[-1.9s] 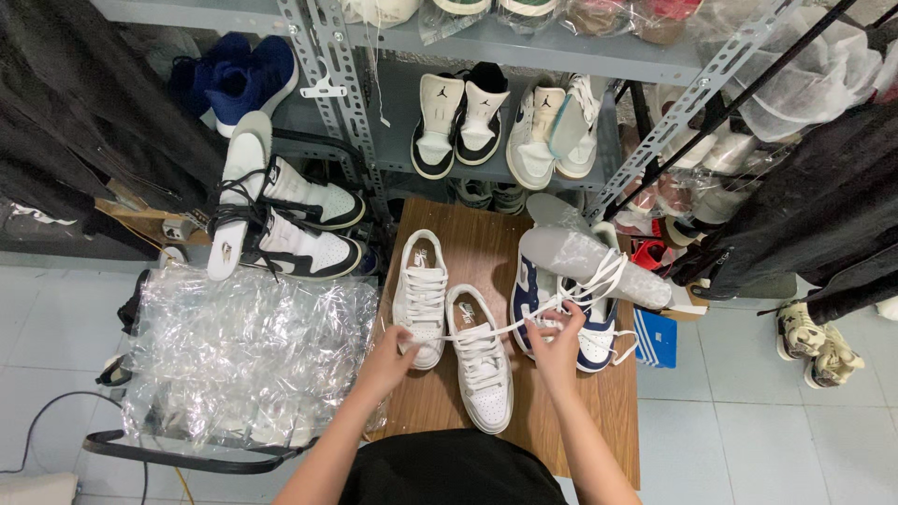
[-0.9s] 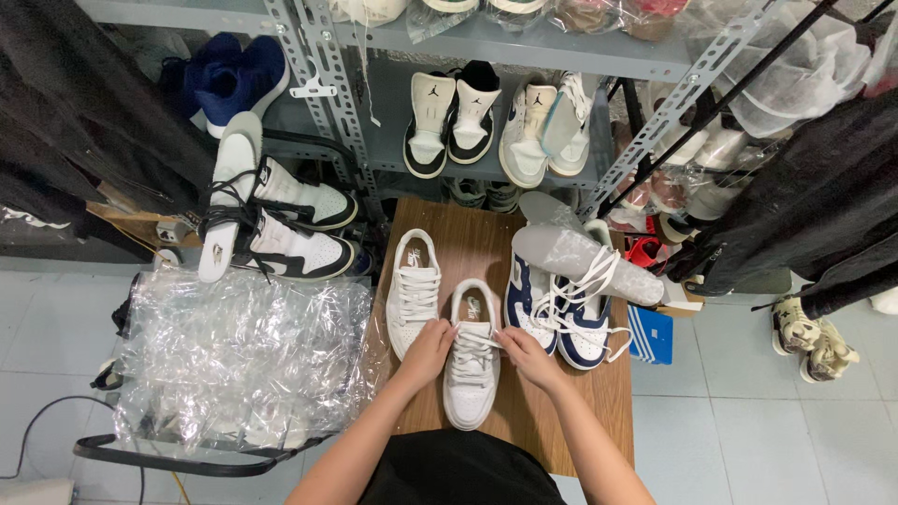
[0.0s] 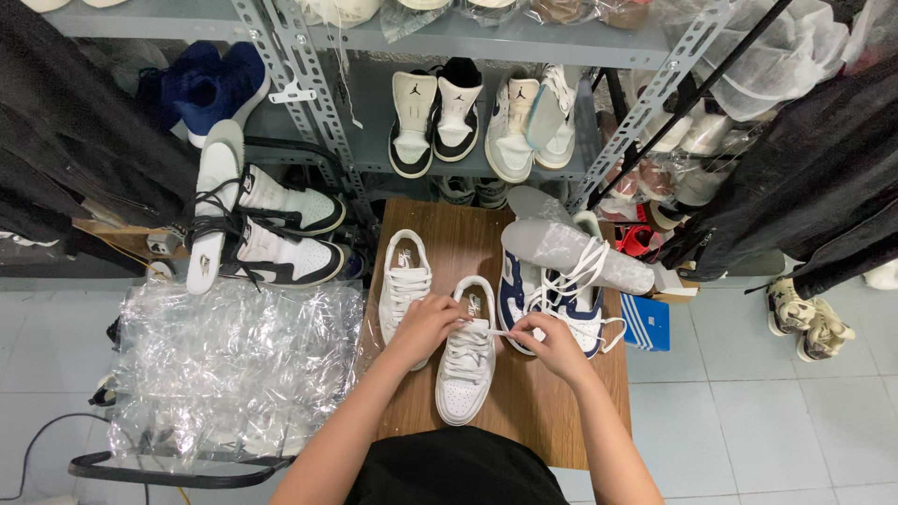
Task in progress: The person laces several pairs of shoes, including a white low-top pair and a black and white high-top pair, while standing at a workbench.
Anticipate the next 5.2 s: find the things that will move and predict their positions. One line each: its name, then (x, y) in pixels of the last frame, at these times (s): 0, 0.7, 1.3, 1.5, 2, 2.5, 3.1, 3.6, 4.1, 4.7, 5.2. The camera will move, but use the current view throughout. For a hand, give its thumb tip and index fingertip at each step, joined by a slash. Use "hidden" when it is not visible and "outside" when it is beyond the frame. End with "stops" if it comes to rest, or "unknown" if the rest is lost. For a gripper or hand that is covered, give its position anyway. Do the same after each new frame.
white shoelace: (476, 334) (498, 338) (495, 346) (494, 346) (497, 346) (494, 348) (492, 355) (494, 348) (493, 349) (492, 346) (488, 343)
left hand: (463, 329)/(467, 322) (490, 345)/(490, 342) (491, 355)/(488, 351) (490, 356)/(487, 353) (484, 356)/(486, 352) (491, 318)/(485, 315) (482, 335)/(482, 327) (483, 333)/(485, 332) (483, 334)/(487, 330) (482, 334)/(486, 332) (482, 328)/(477, 324)
right hand: (514, 336)/(515, 334) (519, 343)/(516, 329) (514, 336)/(516, 329) (515, 337)/(517, 328) (517, 335)/(514, 329) (506, 334)/(510, 327) (500, 338)/(506, 332) (500, 332)/(503, 329) (499, 332)/(503, 332) (506, 328)/(508, 322) (501, 329)/(495, 322)

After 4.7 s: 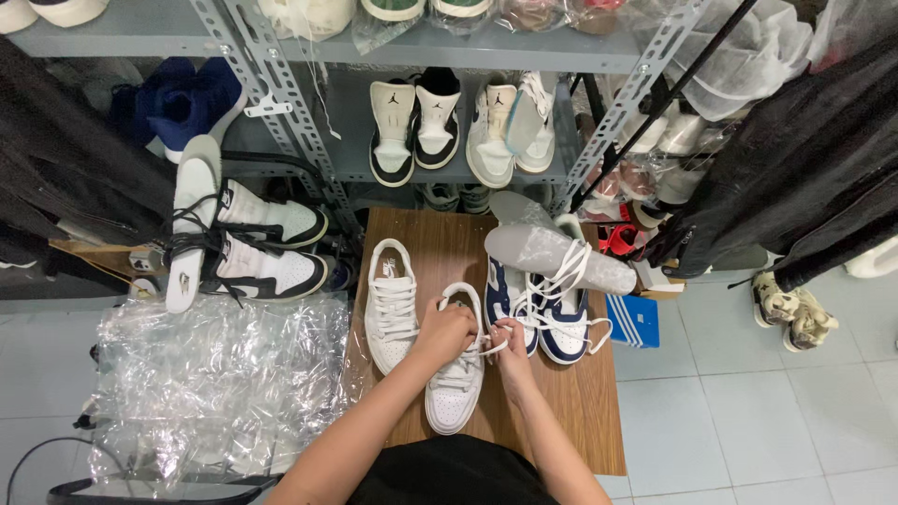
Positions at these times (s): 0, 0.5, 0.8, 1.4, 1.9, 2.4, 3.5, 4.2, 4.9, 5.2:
white shoelace: (480, 351) (475, 347) (456, 333) (455, 338) (453, 336) (457, 342) (457, 345) (458, 344) (449, 337) (442, 335)
left hand: (469, 339)/(473, 336) (469, 333)/(464, 329) (423, 305)/(427, 304) (438, 315)/(433, 307) (436, 325)/(443, 310) (459, 321)/(456, 318) (457, 330)/(456, 329) (451, 328)/(452, 327) (422, 324)/(425, 311) (410, 344)/(410, 339)
right hand: (494, 331)/(495, 325) (488, 333)/(483, 326) (487, 336)/(480, 323) (474, 335)/(476, 328) (466, 325)/(466, 332) (476, 329)/(474, 322) (470, 316)/(471, 312) (470, 323)/(466, 320) (456, 310)/(456, 309) (456, 317)/(453, 310)

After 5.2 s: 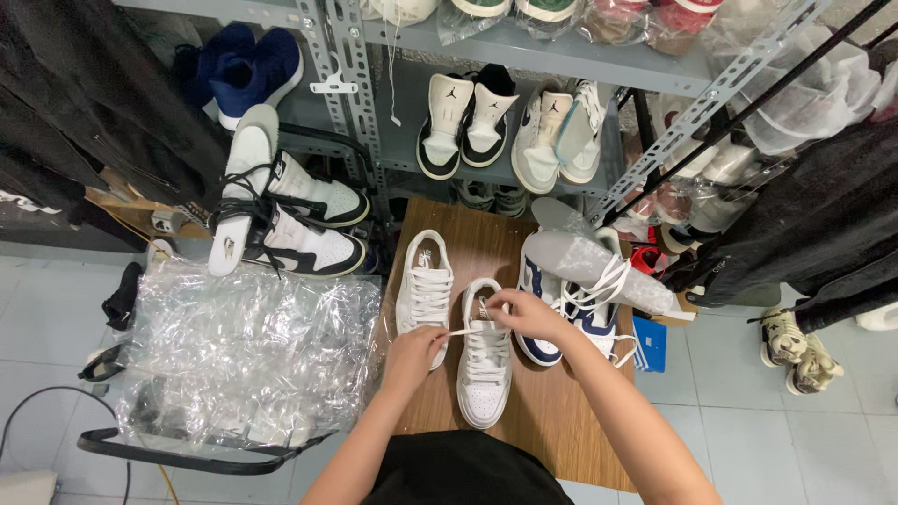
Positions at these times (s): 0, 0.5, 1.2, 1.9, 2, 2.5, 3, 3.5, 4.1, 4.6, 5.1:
left hand: (446, 336)/(445, 331) (449, 305)/(443, 301) (454, 294)/(471, 285) (427, 304)/(437, 293) (436, 309)/(439, 298) (451, 326)/(453, 315) (454, 327)/(454, 322) (456, 326)/(457, 323) stops
right hand: (491, 315)/(488, 308) (491, 320)/(490, 316) (504, 335)/(502, 326) (486, 326)/(481, 324) (486, 320)/(481, 323) (485, 355)/(476, 341) (474, 334)/(476, 319) (470, 325)/(476, 321) (475, 326)/(476, 323) stops

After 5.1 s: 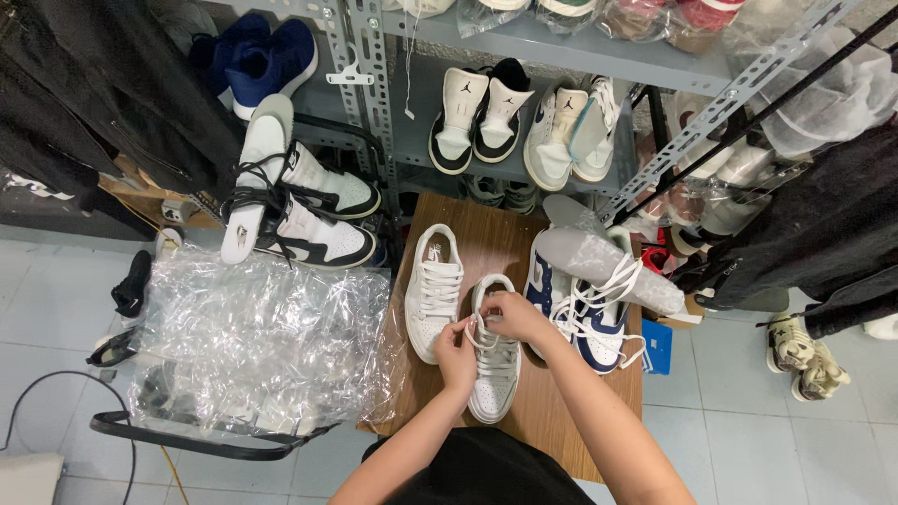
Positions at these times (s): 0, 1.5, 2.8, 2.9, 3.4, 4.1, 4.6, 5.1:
white shoelace: (487, 341) (496, 341) (505, 329) (508, 331) stops
left hand: (471, 322)/(471, 321) (473, 321)/(475, 315) (482, 315)/(478, 311) (483, 312)/(473, 313) (487, 319)/(487, 319) (485, 326)/(488, 321) (495, 343)/(490, 312) (491, 336)/(487, 313)
right hand: (487, 325)/(483, 315) (486, 326)/(485, 320) (499, 310)/(508, 294) (495, 330)/(500, 322) (500, 335)/(500, 330) (497, 328)/(496, 328) (500, 312)/(498, 314) (507, 344)/(511, 320)

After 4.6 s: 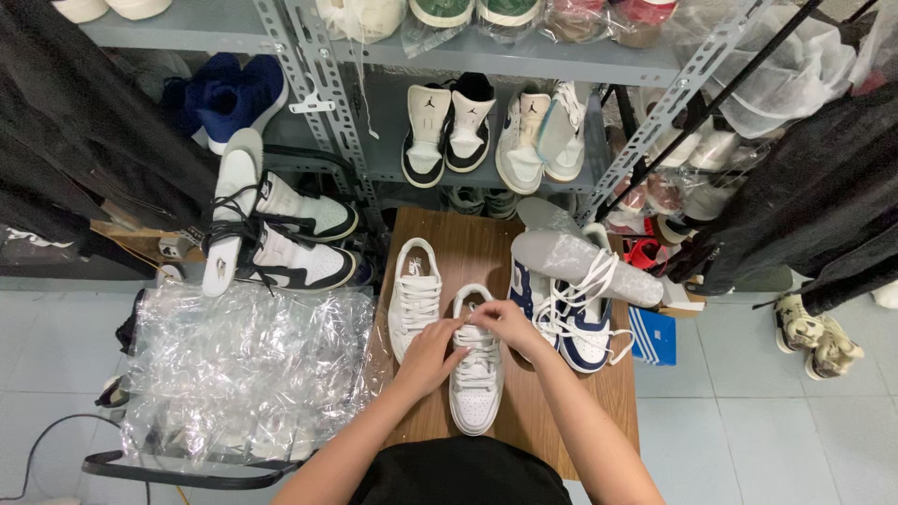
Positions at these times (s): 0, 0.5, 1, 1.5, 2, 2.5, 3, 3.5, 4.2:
white low-top sneaker: (476, 363) (471, 363) (465, 361) (460, 363) (456, 364) (447, 339) (453, 346) (457, 343) (444, 406)
white low-top sneaker: (414, 297) (414, 297) (414, 297) (414, 297) (409, 302) (411, 327) (415, 336) (415, 334) (432, 348)
white shoelace: (476, 345) (471, 344) (466, 344) (460, 346) (447, 341) stops
clear plastic bag: hidden hidden hidden hidden hidden hidden (249, 379) (246, 382) (197, 349)
left hand: (467, 351)/(460, 321) (465, 344)/(460, 321) (471, 378)/(440, 315) (473, 392)/(440, 328) (436, 363)/(381, 316) (427, 395)/(385, 339) (332, 398)/(311, 367) (323, 406)/(304, 376) (251, 352)/(252, 333)
right hand: (475, 319)/(474, 321) (482, 350)/(484, 326) (477, 326)/(474, 314) (466, 323)/(467, 323) (448, 432)/(492, 358) (477, 357)/(487, 332) (456, 294)/(446, 292) (447, 293)/(426, 292) (509, 375)/(502, 365)

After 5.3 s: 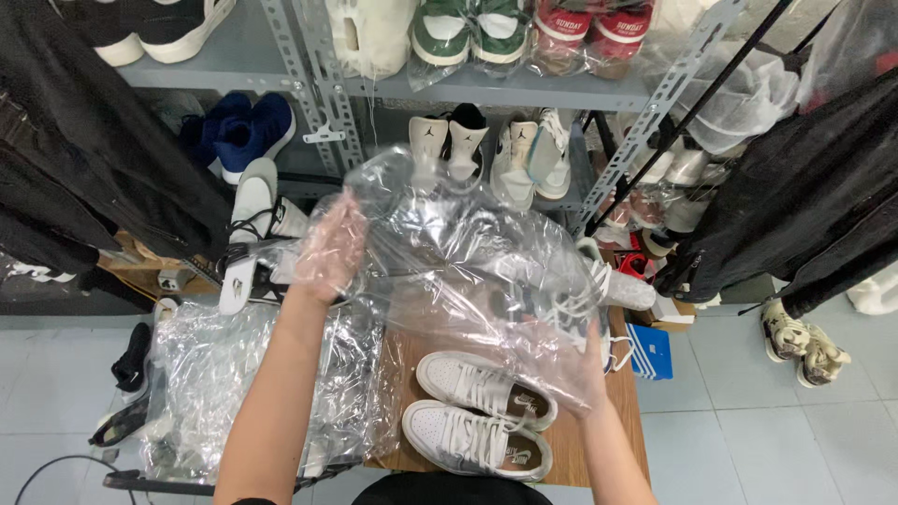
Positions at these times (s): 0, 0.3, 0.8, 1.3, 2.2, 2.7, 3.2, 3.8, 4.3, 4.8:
white low-top sneaker: (484, 389) (484, 389) (484, 389) (484, 389) (484, 389) (484, 389) (484, 389) (484, 389) (482, 385) (528, 370)
clear plastic bag: (452, 267) (448, 291) (448, 310) (454, 309) (453, 310) (465, 309) (458, 309) (451, 277) (439, 279) (440, 288)
left hand: (341, 205)/(351, 199) (359, 230)/(375, 229) (472, 356)/(471, 342) (452, 349)/(437, 325) (401, 351)/(399, 331) (448, 339)/(452, 331) (515, 359)/(513, 345) (446, 294)/(444, 286) (445, 294)/(440, 291) (468, 311)/(467, 303)
right hand: (592, 322)/(532, 320) (567, 312)/(532, 307) (441, 382)/(438, 368) (522, 362)/(540, 352) (499, 327)/(500, 328) (493, 331)/(485, 335) (481, 369)/(491, 326) (492, 331)/(483, 321) (537, 401)/(537, 417) (595, 394)/(581, 404)

